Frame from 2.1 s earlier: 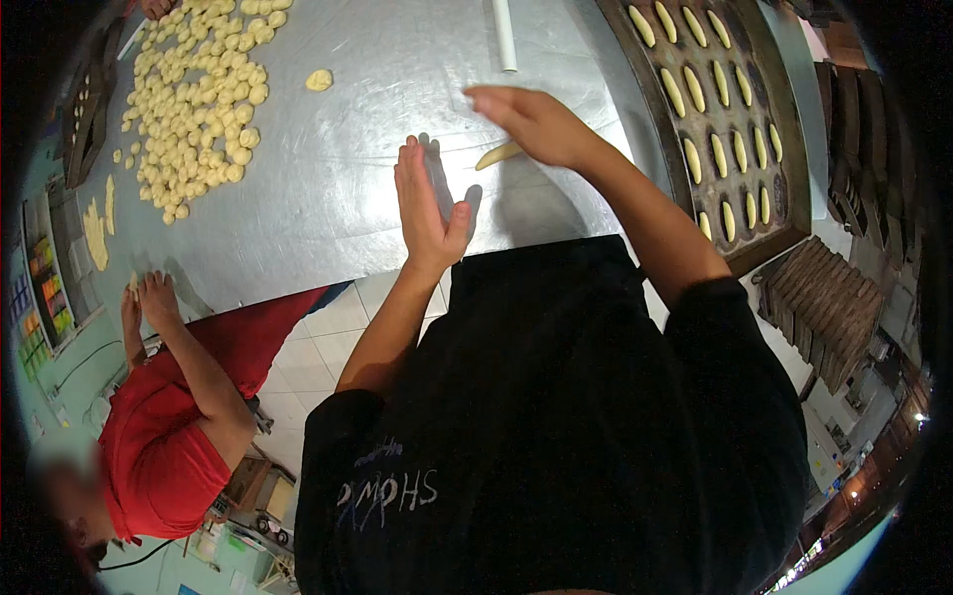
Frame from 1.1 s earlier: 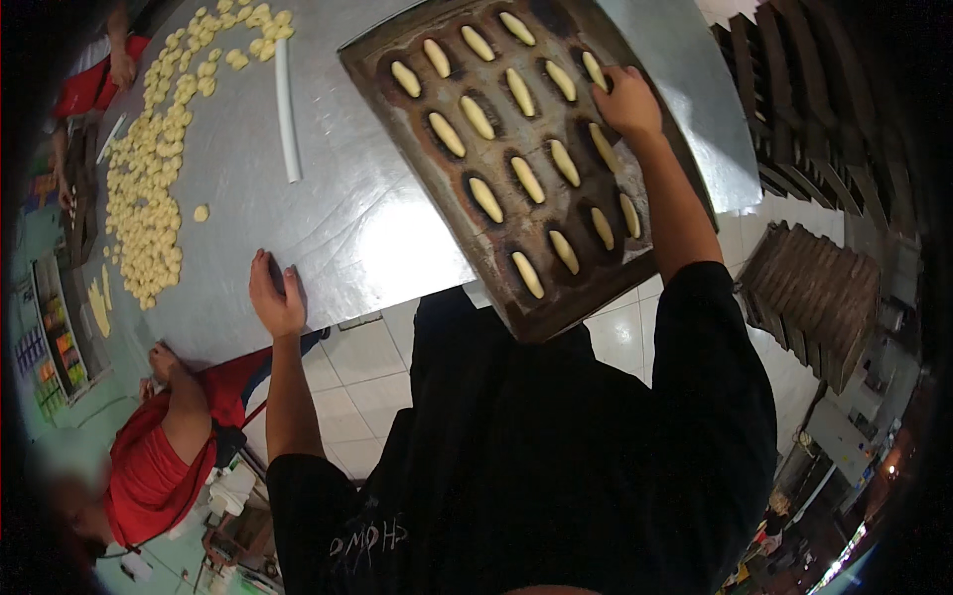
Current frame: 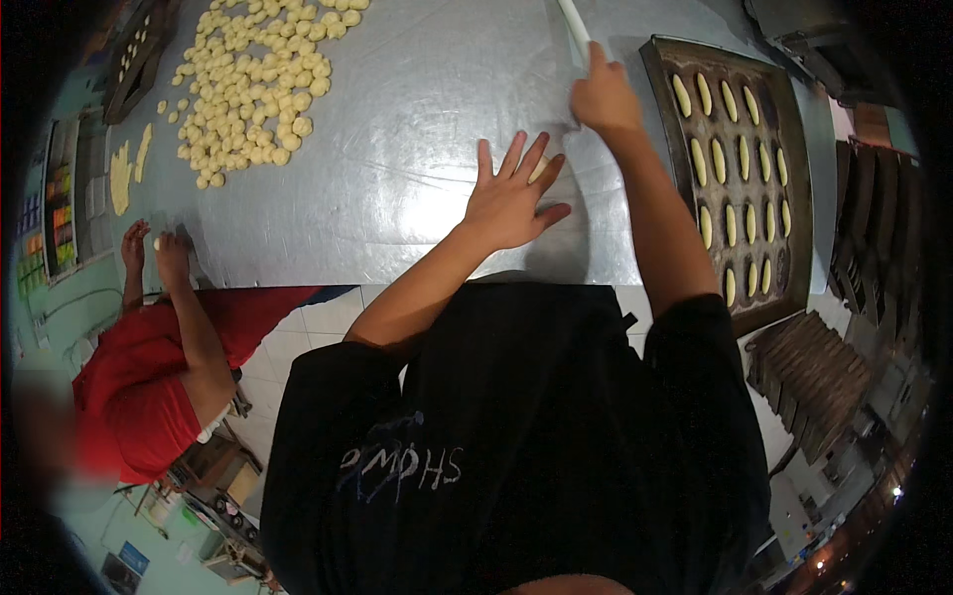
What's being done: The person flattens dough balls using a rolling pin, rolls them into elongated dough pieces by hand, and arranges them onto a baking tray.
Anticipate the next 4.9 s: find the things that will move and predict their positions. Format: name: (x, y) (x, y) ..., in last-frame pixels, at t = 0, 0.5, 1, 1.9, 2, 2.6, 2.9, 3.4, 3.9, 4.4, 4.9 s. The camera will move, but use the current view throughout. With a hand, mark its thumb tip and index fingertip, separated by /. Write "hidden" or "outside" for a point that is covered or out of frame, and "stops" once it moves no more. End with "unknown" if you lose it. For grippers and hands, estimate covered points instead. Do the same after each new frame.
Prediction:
white rolling pin: (576, 27) (533, 178) (570, 177) (650, 116) (650, 116) (650, 116) (650, 116) (650, 116) (650, 116) (650, 116) (581, 130)
pale yellow dough piece: (536, 170) (536, 167) (531, 163) hidden hidden (530, 173) (666, 55) (754, 96) (752, 91) (767, 105) (767, 105)
pale yellow dough piece: hidden hidden hidden (366, 13) (366, 13) (366, 13) (366, 13) (366, 13) (366, 13) (366, 63) (539, 165)
left hand: (560, 210)/(561, 159) (514, 175)/(504, 131) (524, 264)/(505, 189) (493, 267)/(443, 197) (488, 263)/(438, 195) (503, 231)/(453, 181) (484, 231)/(448, 197) (466, 236)/(434, 203) (473, 236)/(442, 203) (374, 62)/(365, 49) (557, 205)/(556, 154)
right hand: (574, 79)/(600, 48) (556, 176)/(580, 130) (590, 207)/(586, 177) (483, 237)/(497, 179) (487, 248)/(501, 190) (544, 179)/(537, 158) (707, 89)/(714, 79) (753, 110)/(763, 101) (743, 95)/(757, 92) (620, 157)/(619, 116) (617, 188)/(619, 154)

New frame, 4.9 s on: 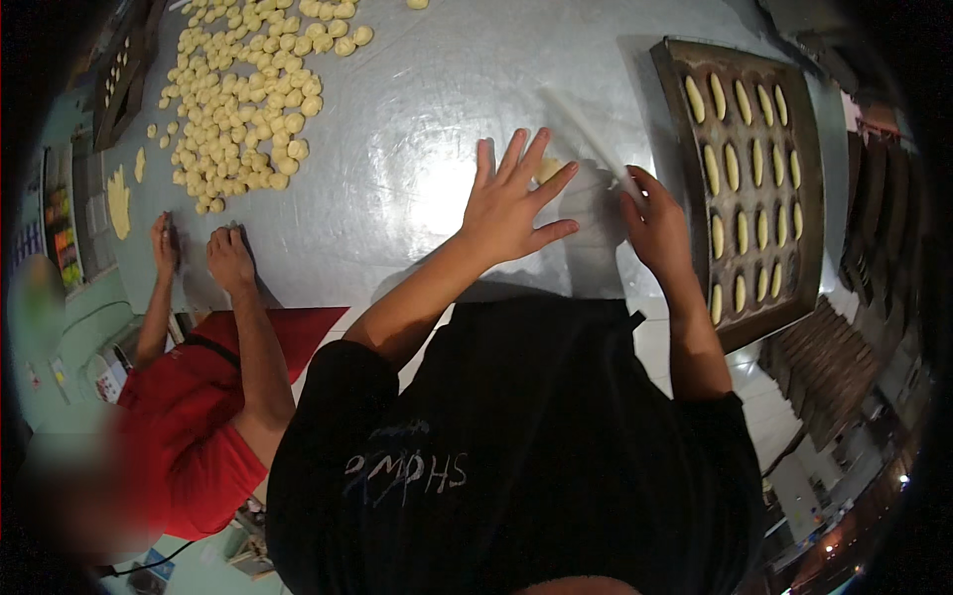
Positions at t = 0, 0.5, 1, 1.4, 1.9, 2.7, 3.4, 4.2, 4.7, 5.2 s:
white rolling pin: (593, 143) (568, 162) (617, 131) (601, 107) stops
pale yellow dough piece: (548, 170) (537, 165) (533, 156) (528, 179) (529, 183) (530, 190) (690, 253) (918, 316) (763, 240) (756, 220)
left hand: (568, 221)/(567, 168) (532, 151)/(504, 101) (559, 206)/(531, 118) (544, 235)/(533, 180) (580, 209)/(544, 154) (492, 187)/(454, 150) (498, 195)/(452, 185) (526, 207)/(469, 196) unknown
right hand: (630, 200)/(631, 164) (561, 117)/(599, 73) (583, 172)/(587, 132) (540, 263)/(547, 208) (605, 357)/(594, 348) (571, 227)/(568, 194) (728, 301)/(730, 286) (901, 361)/(904, 359) (785, 282)/(791, 270) (776, 259)/(775, 251)

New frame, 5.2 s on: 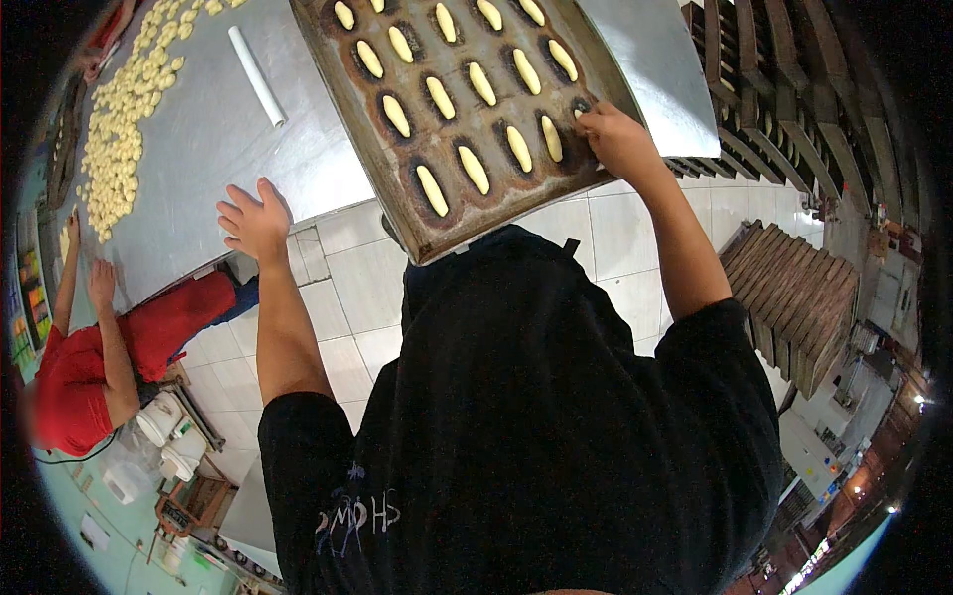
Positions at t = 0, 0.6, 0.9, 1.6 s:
dark metal baking tray: (463, 57) (463, 57) (463, 57) (475, 77)
left hand: (265, 182)/(229, 189) (267, 185)/(231, 192) (287, 209)/(250, 206) (413, 223)/(398, 191)
right hand: (592, 135)/(586, 125) (597, 140)/(597, 115) (632, 180)/(655, 172) (548, 197)/(543, 190)

